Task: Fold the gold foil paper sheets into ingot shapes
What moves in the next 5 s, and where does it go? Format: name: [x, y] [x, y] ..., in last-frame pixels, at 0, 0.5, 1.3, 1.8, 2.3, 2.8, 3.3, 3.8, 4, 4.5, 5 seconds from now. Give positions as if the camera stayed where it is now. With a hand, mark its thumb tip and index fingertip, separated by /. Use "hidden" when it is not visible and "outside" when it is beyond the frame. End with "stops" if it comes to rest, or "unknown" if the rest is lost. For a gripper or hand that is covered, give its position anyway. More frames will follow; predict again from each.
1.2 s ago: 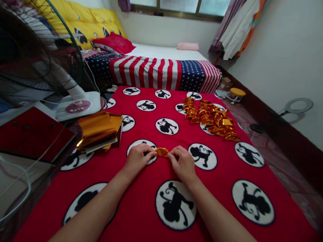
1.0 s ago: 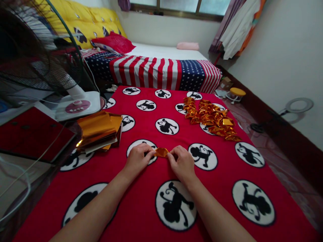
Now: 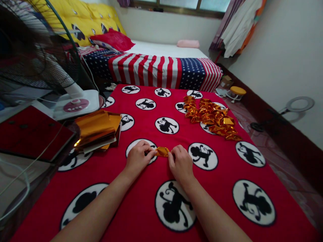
left hand: [155, 151]/[154, 153] [156, 150]/[153, 153] [156, 150]/[150, 152] [155, 150]/[152, 149] [159, 151]/[156, 149] [161, 153]/[158, 146] [161, 153]/[157, 151] [165, 151]/[165, 148] [164, 148]/[161, 144] [166, 151]/[163, 148] [166, 150]/[164, 151]
right hand: [171, 153]/[171, 156] [172, 153]/[172, 157] [173, 152]/[172, 156] [172, 152]/[172, 156] [173, 153]/[172, 154] [172, 153]/[172, 155] [173, 154]/[171, 156] [169, 152]/[169, 154] [168, 153]/[169, 151] [170, 152]/[171, 148] [169, 152]/[171, 147]

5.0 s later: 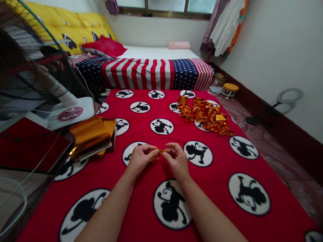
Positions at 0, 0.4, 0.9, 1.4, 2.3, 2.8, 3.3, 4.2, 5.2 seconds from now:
folded gold foil paper: [158, 153] [158, 155] [159, 157] [161, 150] [160, 155] [166, 152] [172, 147] [167, 149] [164, 147]
left hand: [161, 151]/[159, 151] [159, 150]/[159, 153] [160, 152]/[160, 154] [159, 150]/[157, 150] [160, 150]/[159, 154] [161, 150]/[154, 162] [143, 142]/[144, 153] [158, 151]/[159, 155] [159, 146]/[157, 154]
right hand: [164, 152]/[166, 147] [163, 152]/[162, 156] [162, 153]/[162, 159] [169, 149]/[168, 154] [163, 152]/[163, 155] [169, 148]/[169, 154] [179, 145]/[178, 151] [175, 147]/[174, 152] [157, 153]/[158, 155]

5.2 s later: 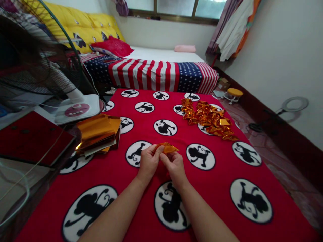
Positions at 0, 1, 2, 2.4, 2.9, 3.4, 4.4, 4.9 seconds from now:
folded gold foil paper: [168, 148] [166, 148] [164, 147] [162, 149] [161, 148] [162, 148] [164, 149] [165, 151]
left hand: [163, 146]/[161, 155] [163, 147]/[158, 158] [160, 147]/[162, 146] [161, 151]/[161, 146] [160, 149]/[160, 146] [159, 146]/[157, 156] [157, 151]/[161, 145] [156, 153]/[165, 148]
right hand: [161, 154]/[162, 155] [173, 150]/[171, 159] [169, 149]/[169, 150] [169, 150]/[169, 147] [168, 150]/[168, 149] [170, 148]/[170, 151] [165, 152]/[167, 148] [167, 153]/[167, 149]

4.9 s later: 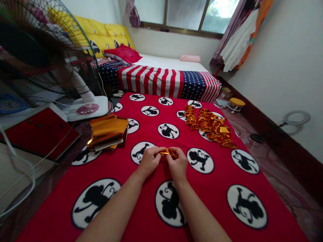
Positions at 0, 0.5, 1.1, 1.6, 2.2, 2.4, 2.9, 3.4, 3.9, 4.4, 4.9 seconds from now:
left hand: [159, 154]/[168, 150] [160, 153]/[166, 149] [155, 150]/[161, 144] [155, 151]/[162, 146] [156, 150]/[156, 152] [157, 151]/[157, 153] [155, 154]/[155, 157] stops
right hand: [169, 154]/[169, 151] [170, 154]/[169, 152] [172, 152]/[171, 149] [170, 151]/[169, 152] [173, 151]/[170, 152] [173, 152]/[172, 156] [173, 155]/[172, 160] stops

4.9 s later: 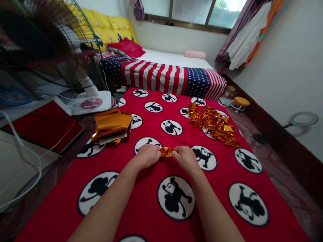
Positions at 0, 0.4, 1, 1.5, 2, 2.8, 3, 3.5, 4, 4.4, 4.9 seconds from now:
right hand: [175, 152]/[175, 159] [175, 153]/[176, 159] [174, 155]/[178, 160] [174, 155]/[178, 160] [173, 155]/[174, 160] [172, 155]/[177, 160] [173, 156]/[176, 160] [172, 155]/[177, 161] [172, 154]/[175, 160] [172, 152]/[176, 158] [172, 151]/[169, 151]

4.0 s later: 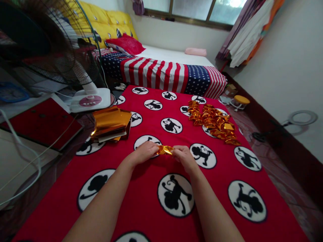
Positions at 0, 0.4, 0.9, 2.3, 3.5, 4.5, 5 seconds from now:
left hand: [157, 150]/[155, 157] [159, 145]/[154, 153] [160, 147]/[156, 155] [160, 144]/[159, 146] stops
right hand: [173, 152]/[176, 158] [172, 150]/[176, 156] [172, 149]/[169, 149] [173, 146]/[171, 147] [173, 146]/[174, 153] stops

